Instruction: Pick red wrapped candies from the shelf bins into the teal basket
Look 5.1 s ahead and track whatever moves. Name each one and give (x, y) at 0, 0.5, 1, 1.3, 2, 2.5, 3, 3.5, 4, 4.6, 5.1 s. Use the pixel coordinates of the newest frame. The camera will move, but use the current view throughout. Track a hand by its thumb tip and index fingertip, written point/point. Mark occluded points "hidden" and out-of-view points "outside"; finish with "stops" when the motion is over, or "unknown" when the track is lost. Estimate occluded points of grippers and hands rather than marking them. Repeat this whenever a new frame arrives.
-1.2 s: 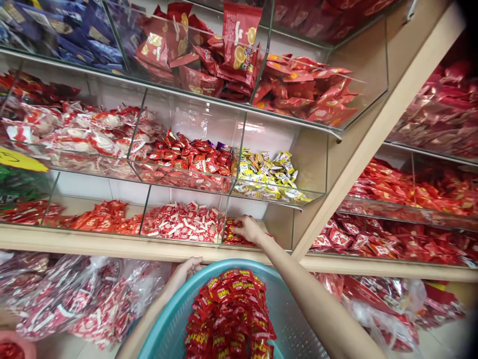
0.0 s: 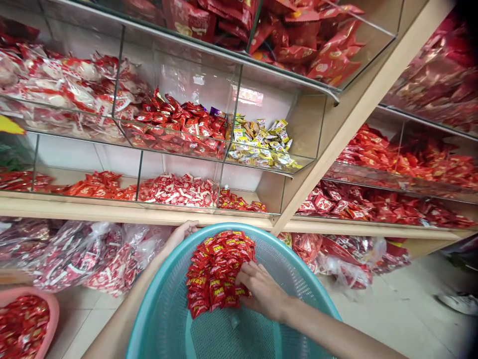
teal plastic basket: (232, 302) (233, 307) (234, 305) (231, 296) (236, 290) (239, 308) (233, 307) (234, 308) (237, 290) (235, 277) (232, 303)
red wrapped candy: (242, 289) (251, 294) (254, 288) hidden hidden hidden hidden hidden hidden hidden hidden
red wrapped candy: hidden hidden hidden hidden (243, 200) (264, 245) (242, 282) (240, 279) hidden hidden hidden
red wrapped candy: hidden hidden hidden hidden hidden hidden hidden hidden hidden (255, 199) (253, 278)
right hand: (244, 300)/(239, 288) (249, 301)/(248, 287) (253, 303)/(258, 294) (250, 270)/(263, 271) (246, 206)/(239, 202) (268, 252)/(264, 244) (235, 290)/(240, 279) (232, 289)/(239, 279) (251, 204)/(251, 202) (256, 202)/(255, 195) (260, 287)/(256, 285)

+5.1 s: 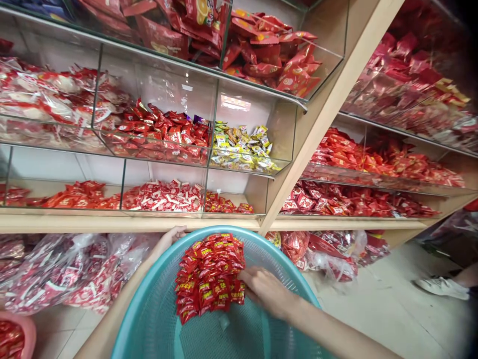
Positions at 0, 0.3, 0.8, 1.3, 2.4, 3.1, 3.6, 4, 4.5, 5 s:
teal plastic basket: (220, 305) (218, 309) (220, 308) (219, 303) (225, 255) (217, 254) (215, 255) (215, 258) (217, 262) (219, 267)
red wrapped candy: hidden hidden hidden hidden hidden hidden hidden hidden (229, 193) (246, 209)
right hand: (247, 286)/(244, 286) (243, 288)/(239, 290) (240, 286)/(235, 287) (237, 289)/(237, 286) (243, 196)/(242, 190) (225, 202)/(226, 198) (230, 202)/(231, 198) (229, 205)/(230, 198) (230, 196)/(230, 186) (246, 213)/(242, 200)

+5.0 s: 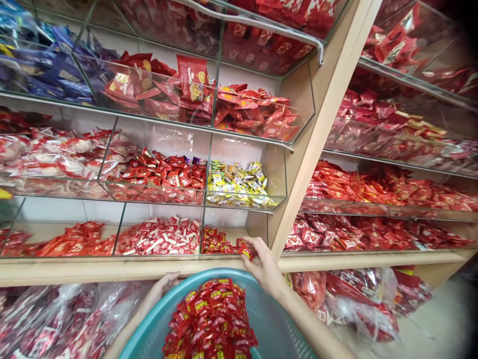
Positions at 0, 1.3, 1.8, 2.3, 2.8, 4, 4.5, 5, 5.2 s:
teal plastic basket: (218, 330) outside outside (222, 357) (221, 334) outside (215, 341) (213, 340) (214, 346)
red wrapped candy: (246, 251) outside outside hidden hidden hidden hidden hidden hidden
right hand: (246, 257)/(242, 241) outside outside unknown

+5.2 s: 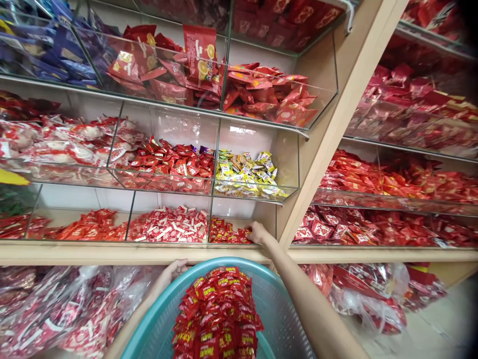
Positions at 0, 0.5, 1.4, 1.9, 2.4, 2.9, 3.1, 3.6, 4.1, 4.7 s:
teal plastic basket: (223, 326) (233, 358) outside (228, 358) (231, 330) (229, 332) (233, 357) outside (232, 358) (231, 304)
red wrapped candy: (248, 231) (252, 228) (244, 332) (243, 336) hidden hidden hidden hidden hidden hidden
red wrapped candy: hidden hidden hidden hidden hidden (246, 225) (252, 236) (219, 338) (218, 341) hidden
right hand: (250, 237)/(244, 230) (251, 235)/(249, 224) (247, 344)/(240, 329) (245, 341)/(244, 340) (246, 232)/(243, 228) (247, 230)/(246, 225) (253, 244)/(253, 234) (221, 351)/(217, 336) outside/(217, 342) (253, 234)/(242, 228)

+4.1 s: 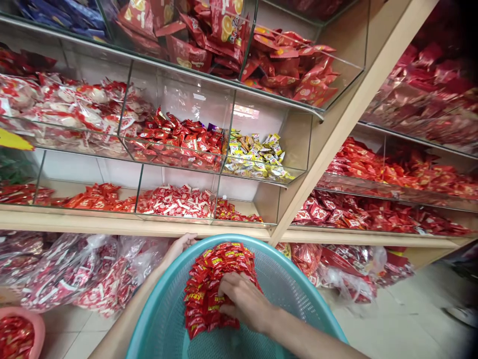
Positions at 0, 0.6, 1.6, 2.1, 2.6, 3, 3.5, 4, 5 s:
teal plastic basket: (235, 312) (233, 271) (232, 312) (231, 315) (231, 317) (232, 299) (229, 275) (233, 298) (235, 319)
red wrapped candy: hidden hidden (247, 275) (234, 291) (234, 290) hidden hidden hidden hidden
red wrapped candy: hidden hidden hidden hidden hidden hidden hidden (251, 198) (219, 294)
right hand: (222, 315)/(221, 300) (255, 213)/(244, 208) (251, 280)/(243, 276) (241, 293)/(237, 295) (236, 295)/(237, 297) (251, 218)/(248, 218) (253, 214)/(250, 210) (253, 202)/(251, 198) (225, 301)/(225, 301)

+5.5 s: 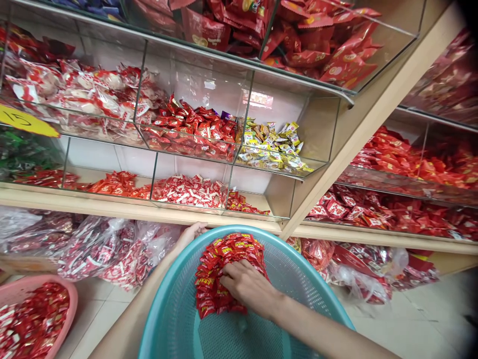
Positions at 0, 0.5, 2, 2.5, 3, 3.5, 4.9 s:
red wrapped candy: hidden hidden (273, 214) (263, 280) (259, 283) (260, 281) (256, 278)
right hand: (226, 287)/(228, 288) (242, 236)/(240, 232) (277, 221)/(273, 213) (269, 288)/(266, 285) (265, 288)/(262, 285) (267, 288)/(262, 284) (259, 282)/(257, 285)

